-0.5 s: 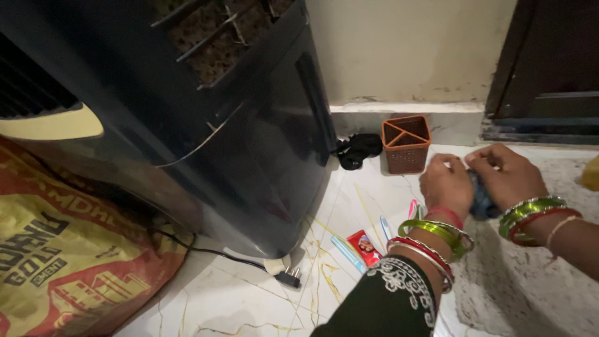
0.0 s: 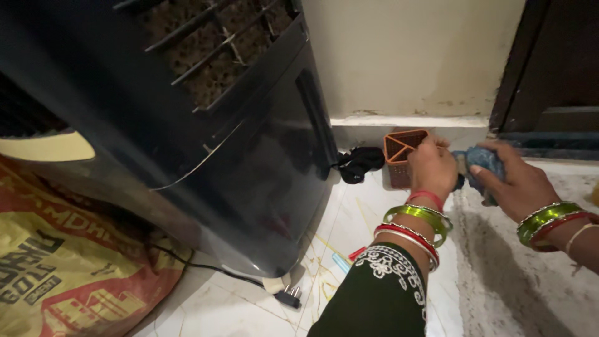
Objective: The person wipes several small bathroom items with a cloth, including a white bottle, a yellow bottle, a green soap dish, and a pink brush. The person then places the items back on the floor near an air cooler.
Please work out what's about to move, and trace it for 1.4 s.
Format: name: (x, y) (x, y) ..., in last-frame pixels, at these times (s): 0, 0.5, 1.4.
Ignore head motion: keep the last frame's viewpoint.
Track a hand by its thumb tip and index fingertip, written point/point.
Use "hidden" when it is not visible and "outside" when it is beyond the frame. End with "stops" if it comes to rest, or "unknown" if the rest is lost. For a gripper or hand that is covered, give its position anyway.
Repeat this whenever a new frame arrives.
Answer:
brown plastic toothbrush holder: (406, 157) (410, 155) (432, 147)
left hand: (444, 147)/(447, 144) (439, 183)/(431, 160) (455, 173)/(449, 155)
right hand: (474, 171)/(482, 149) (470, 178)/(479, 156) (492, 169)/(504, 146)

